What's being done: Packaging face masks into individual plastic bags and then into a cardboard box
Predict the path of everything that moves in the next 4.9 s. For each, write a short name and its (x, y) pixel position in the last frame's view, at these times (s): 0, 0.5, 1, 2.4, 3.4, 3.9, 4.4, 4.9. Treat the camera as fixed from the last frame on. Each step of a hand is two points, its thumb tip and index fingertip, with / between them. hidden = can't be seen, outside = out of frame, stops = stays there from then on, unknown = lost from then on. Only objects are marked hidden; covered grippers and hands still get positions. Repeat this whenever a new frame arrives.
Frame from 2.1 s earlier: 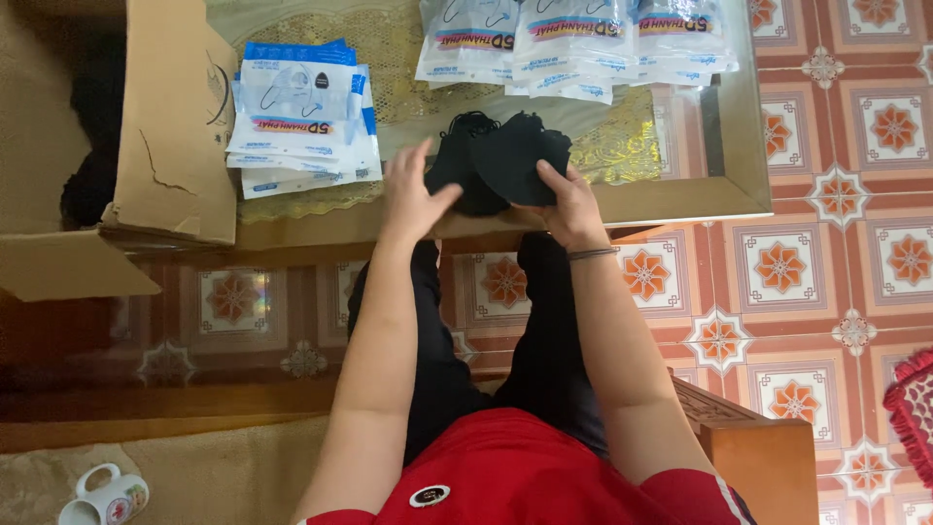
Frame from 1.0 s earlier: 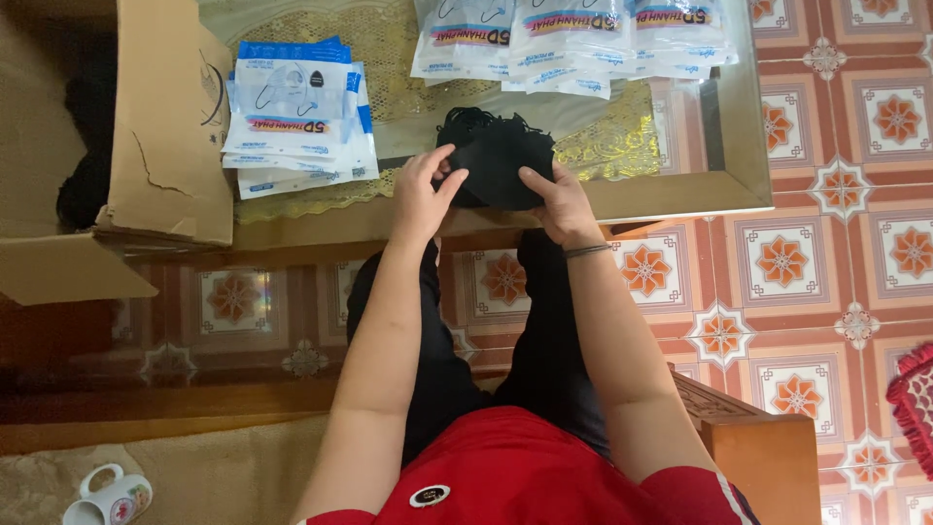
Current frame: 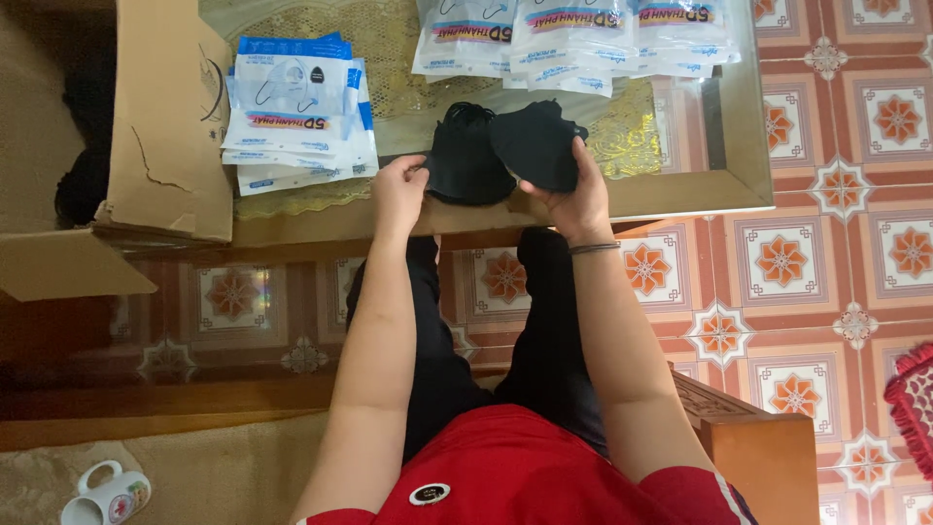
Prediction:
handful of black face masks: (536, 146) (509, 157) (506, 160) (509, 158) (504, 165) (543, 144) (533, 141) (507, 155)
left hand: (424, 172)/(424, 160) (448, 155)/(447, 148) (455, 167)/(451, 163) (459, 164)/(454, 153) (454, 168)/(453, 161) (419, 155)/(414, 152) (421, 176)/(421, 161) (451, 160)/(450, 153)
right hand: (577, 134)/(557, 137) (531, 153)/(522, 156) (535, 151)/(527, 154) (532, 149)/(522, 152) (528, 152)/(524, 160) (563, 144)/(561, 142) (564, 145)/(565, 142) (528, 158)/(531, 156)

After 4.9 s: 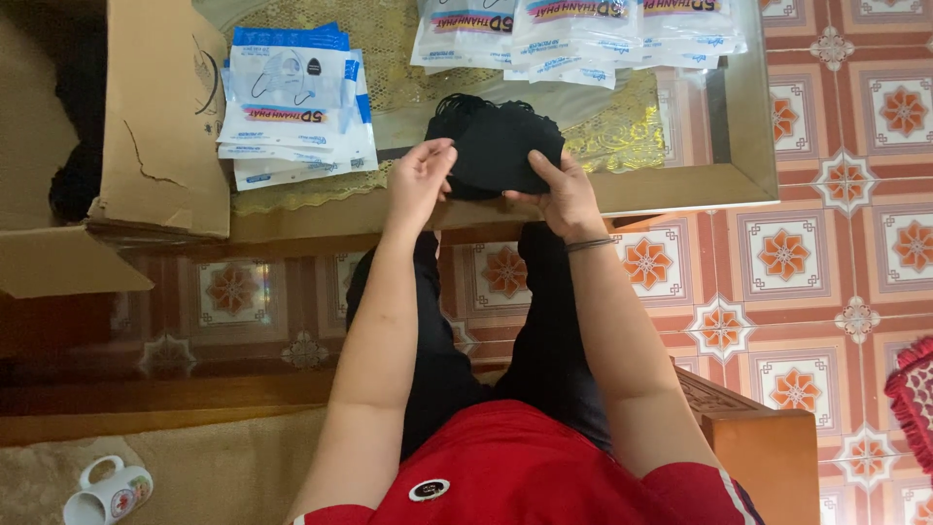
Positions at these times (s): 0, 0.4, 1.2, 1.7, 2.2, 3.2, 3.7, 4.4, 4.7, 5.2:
handful of black face masks: (509, 147) (522, 152) (535, 140) (512, 150) (508, 149) (544, 131) (509, 148) (503, 157) (546, 141) (536, 142)
left hand: (452, 153)/(451, 146) (443, 161)/(442, 150) (422, 167)/(420, 151) (431, 144)/(429, 133) (464, 158)/(452, 138) (420, 165)/(418, 148) (433, 150)/(428, 138) (449, 163)/(449, 154) (418, 140)/(415, 129) (421, 166)/(414, 150)
right hand: (531, 151)/(534, 148) (539, 148)/(540, 147) (565, 138)/(559, 138) (542, 144)/(533, 145) (532, 147)/(526, 148) (569, 137)/(567, 138) (531, 150)/(533, 148) (530, 150)/(528, 149) (569, 140)/(565, 138) (577, 131)/(556, 135)

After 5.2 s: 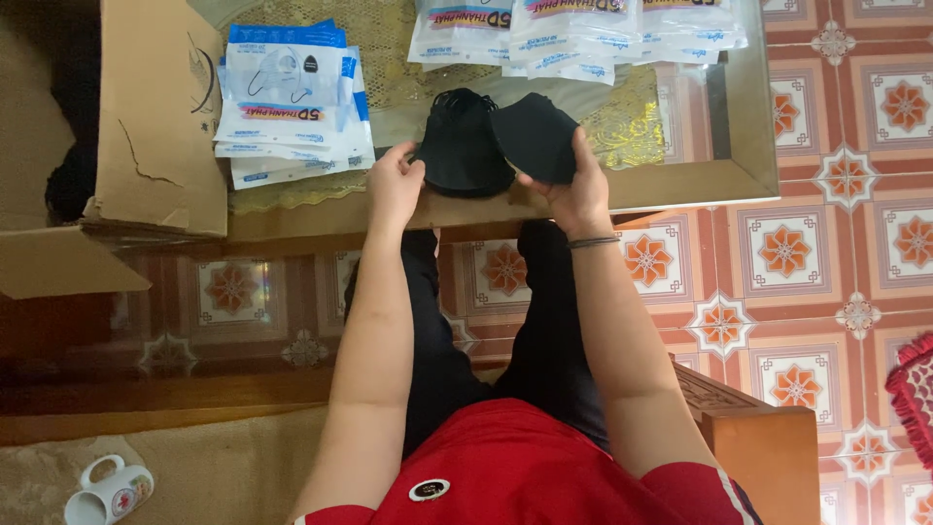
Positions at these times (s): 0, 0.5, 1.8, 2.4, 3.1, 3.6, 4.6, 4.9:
handful of black face masks: (535, 139) (508, 147) (499, 152) (540, 129) (499, 160) (545, 142) hidden hidden
left hand: (419, 163)/(412, 148) (440, 146)/(437, 131) (442, 153)/(439, 150) (420, 166)/(414, 149) (452, 159)/(450, 151) (413, 140)/(409, 133) (461, 166)/(435, 148) (468, 175)/(437, 158)
right hand: (576, 127)/(555, 131) (539, 139)/(526, 140) (524, 150)/(523, 146) (559, 138)/(562, 134) (515, 159)/(512, 151) (571, 135)/(564, 135) (483, 165)/(509, 144) (481, 169)/(507, 138)

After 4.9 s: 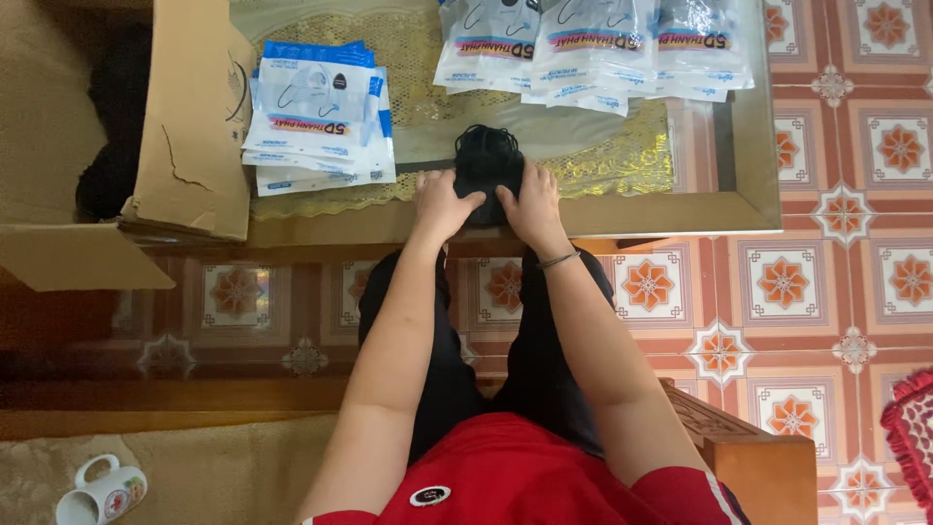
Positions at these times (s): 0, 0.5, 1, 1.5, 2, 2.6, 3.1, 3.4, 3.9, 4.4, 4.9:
stack of black face masks: (488, 172) (488, 161) (483, 170) (447, 213) (375, 203) (384, 180) (347, 234) (308, 212) (336, 233) (391, 223) (431, 224)
blue and white plastic mask bag: (312, 101) (312, 101) (312, 101) (312, 101) (312, 101) (314, 100) (325, 84) (420, 73) (502, 146) (515, 141) (515, 152)
left hand: (484, 193)/(454, 175) (475, 204)/(448, 137) (485, 174)/(443, 119) (497, 204)/(495, 163) (464, 191)/(449, 171) (449, 185)/(437, 177) (449, 188)/(437, 184) (429, 191)/(409, 163) (459, 206)/(445, 171) (470, 210)/(459, 171) (469, 184)/(449, 169)
right hand: (496, 188)/(522, 160) (492, 194)/(516, 162) (487, 183)/(505, 169) (484, 187)/(497, 193) (434, 154)/(441, 133) (333, 167)/(344, 157) (343, 114)/(360, 116) (448, 109)/(460, 119) (499, 195)/(505, 193) (518, 184)/(519, 190) (476, 189)/(487, 204)

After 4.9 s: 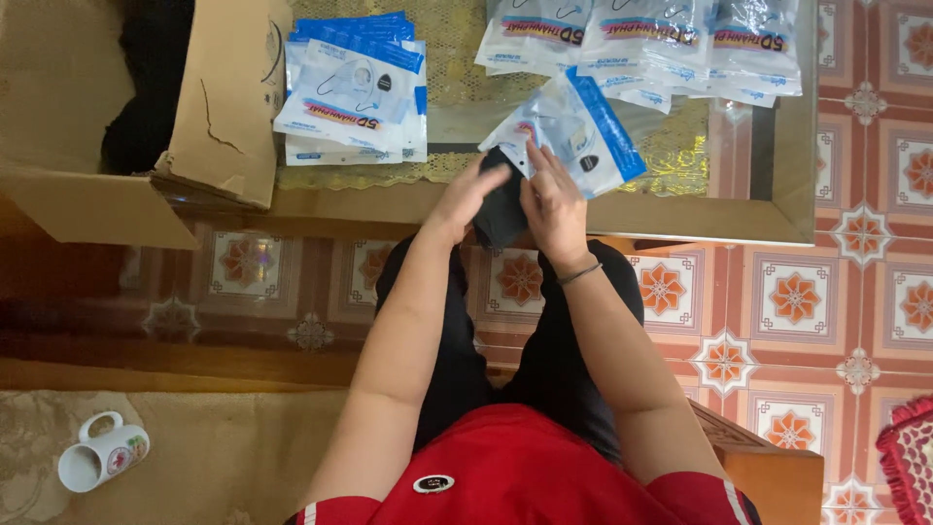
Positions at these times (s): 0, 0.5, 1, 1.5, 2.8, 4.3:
blue and white plastic mask bag: (564, 139) (562, 151) (556, 150) (553, 138) (510, 152) (715, 13)
left hand: (512, 167)/(488, 151) (505, 178)/(496, 163) (512, 165)/(508, 157) (520, 170)/(511, 159) (505, 175)/(483, 170) (455, 140)/(475, 149)
right hand: (521, 173)/(531, 189) (521, 187)/(527, 196) (514, 190)/(525, 198) (535, 175)/(528, 156) (588, 171)/(606, 164) (715, 50)/(723, 69)

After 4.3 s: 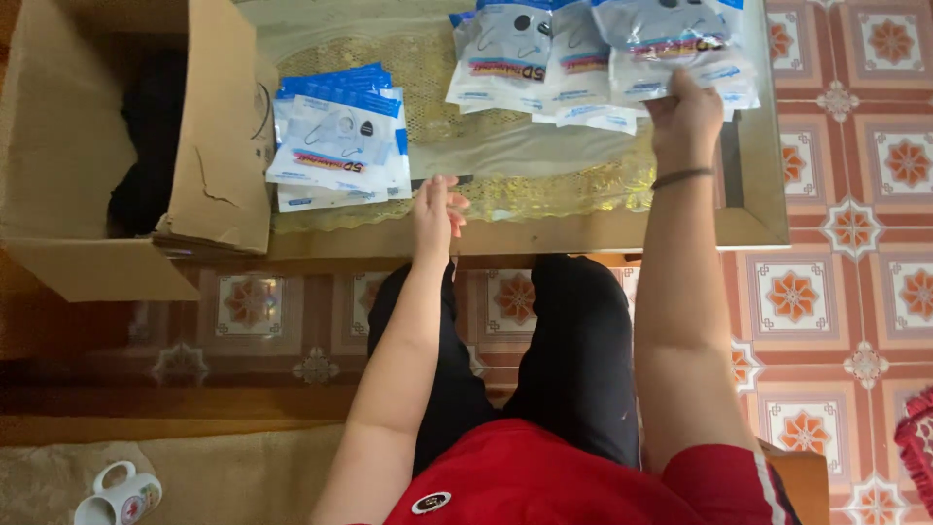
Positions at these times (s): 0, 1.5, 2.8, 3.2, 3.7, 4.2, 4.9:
bundle of black face masks with ear loops: hidden hidden (194, 102) (128, 76) (223, 130) (508, 258) (518, 193)
left hand: (438, 177)/(458, 183) (160, 181)/(148, 144) (205, 84)/(183, 103) (137, 62)/(112, 45) (194, 146)/(155, 90) (513, 273)/(497, 215) (516, 194)/(468, 176)
right hand: (676, 72)/(685, 89) (430, 200)/(428, 183) (435, 203)/(428, 183) (432, 202)/(427, 183) (438, 190)/(456, 145) (519, 253)/(523, 216) (560, 181)/(516, 202)

